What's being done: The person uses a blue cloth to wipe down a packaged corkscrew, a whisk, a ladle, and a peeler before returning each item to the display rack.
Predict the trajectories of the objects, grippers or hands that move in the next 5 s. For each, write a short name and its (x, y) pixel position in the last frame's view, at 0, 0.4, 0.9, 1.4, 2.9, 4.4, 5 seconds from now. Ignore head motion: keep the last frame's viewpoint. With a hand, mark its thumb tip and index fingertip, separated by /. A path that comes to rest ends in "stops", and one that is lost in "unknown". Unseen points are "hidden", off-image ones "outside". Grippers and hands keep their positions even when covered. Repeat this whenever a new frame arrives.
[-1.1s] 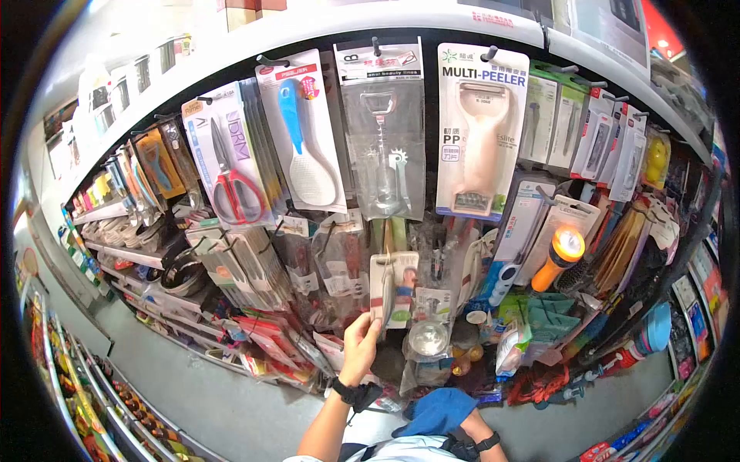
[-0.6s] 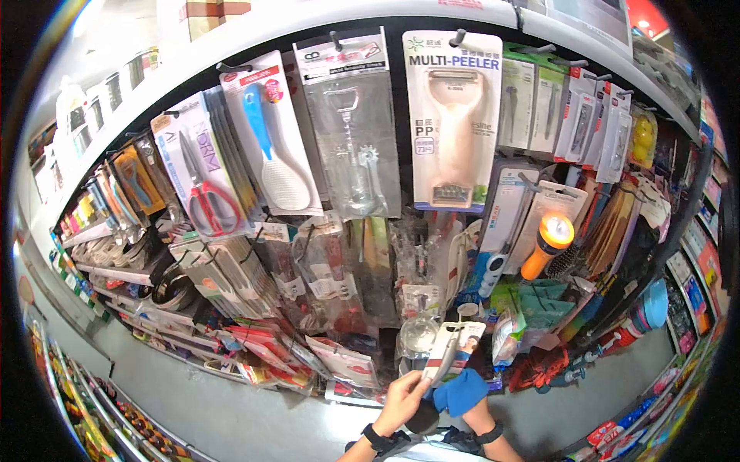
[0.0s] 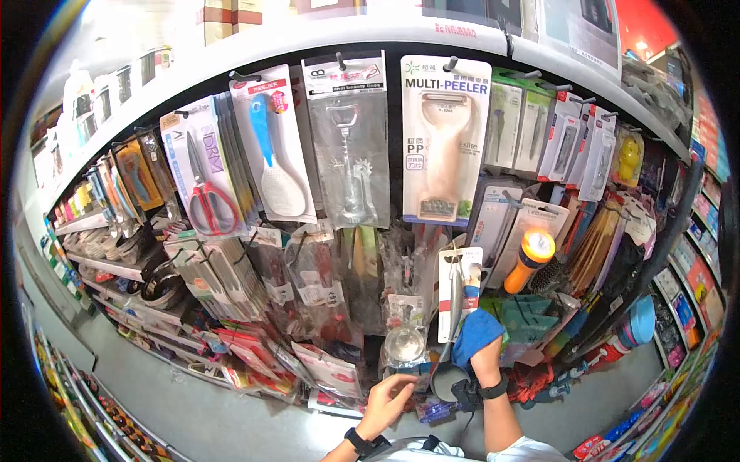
ladle on white packaging card: (456, 314) (452, 320) (449, 312) (444, 301) (420, 285) stops
blue cloth: (475, 336) (467, 344) (468, 344) (462, 320) (445, 358) (442, 366) (435, 361)
left hand: (412, 387)/(414, 380) (402, 402)/(404, 397) (392, 408)/(394, 403) (390, 413)/(393, 409) (365, 427)/(368, 423) (369, 440)/(370, 435) (365, 440)/(367, 435)
right hand: (467, 326)/(468, 331) (463, 328)/(467, 337) (463, 328)/(466, 335) (459, 301)/(459, 307) (454, 344)/(456, 349) stops

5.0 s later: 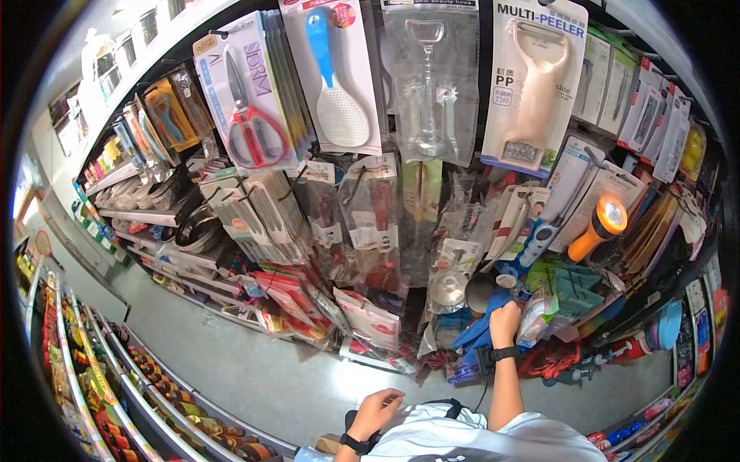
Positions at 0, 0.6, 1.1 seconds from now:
blue cloth: (482, 322) (520, 280) (496, 258)
right hand: (502, 306)/(502, 310) (529, 263)/(543, 250) (488, 246)/(521, 223)

